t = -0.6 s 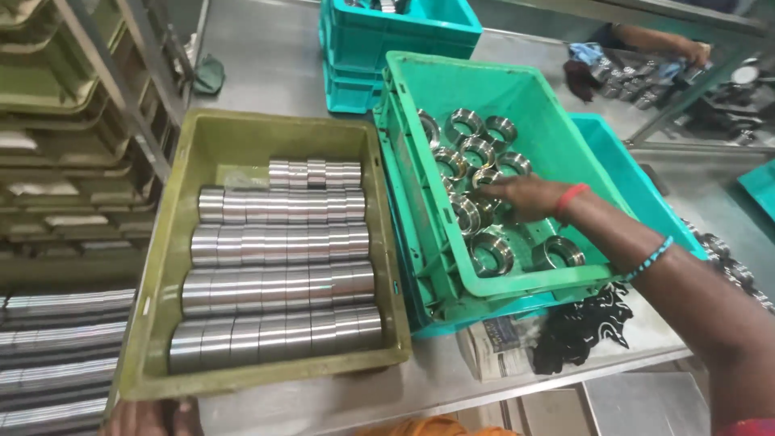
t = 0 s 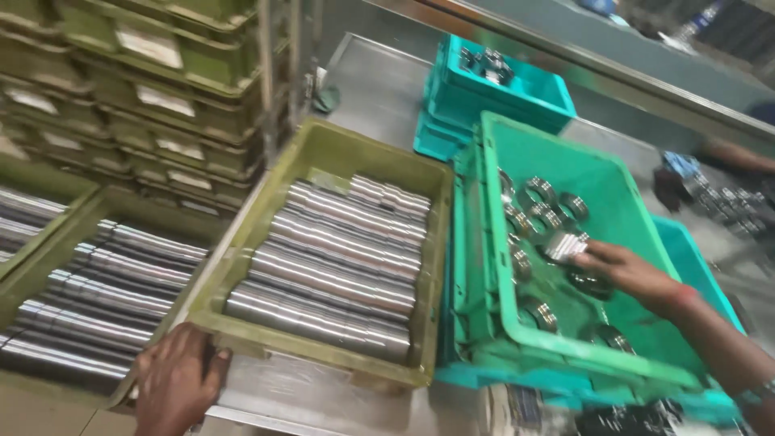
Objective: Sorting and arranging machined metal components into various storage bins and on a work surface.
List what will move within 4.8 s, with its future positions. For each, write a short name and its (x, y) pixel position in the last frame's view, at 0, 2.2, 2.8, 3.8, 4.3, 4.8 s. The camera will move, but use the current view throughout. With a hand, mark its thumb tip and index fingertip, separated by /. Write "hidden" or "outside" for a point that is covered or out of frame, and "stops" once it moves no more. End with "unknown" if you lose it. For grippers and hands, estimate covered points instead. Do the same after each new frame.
small stack of shiny steel rings: (564, 248) (333, 178) (333, 178) (333, 178) (333, 178) hidden
small stack of shiny steel rings: hidden (520, 233) (536, 184) (278, 171) (264, 150) hidden
left hand: (220, 349)/(203, 332) (215, 361)/(211, 323) (207, 352)/(193, 332) (200, 366)/(190, 319) (236, 395)/(262, 394) (293, 355)/(294, 362)
right hand: (582, 257)/(577, 244) (528, 266)/(508, 240) (549, 204)/(545, 203) (297, 161)/(284, 149) (303, 329)/(307, 312) (358, 376)/(350, 359)

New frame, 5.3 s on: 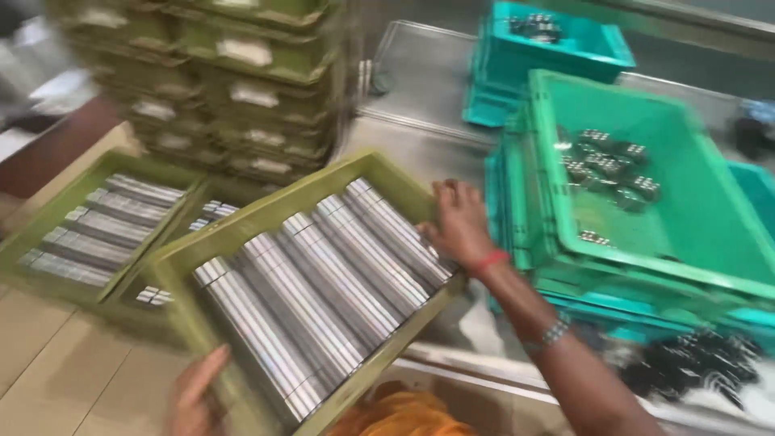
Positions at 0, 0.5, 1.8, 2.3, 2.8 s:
olive green crate of steel rings: (312, 294) (299, 272) (73, 390) (179, 347) (232, 288)
left hand: (216, 351)/(227, 349) (206, 295)/(224, 276) unknown
right hand: (414, 235)/(433, 198) (411, 234)/(406, 229) (149, 297)/(156, 274) (195, 261)/(205, 246) (229, 201)/(240, 188)

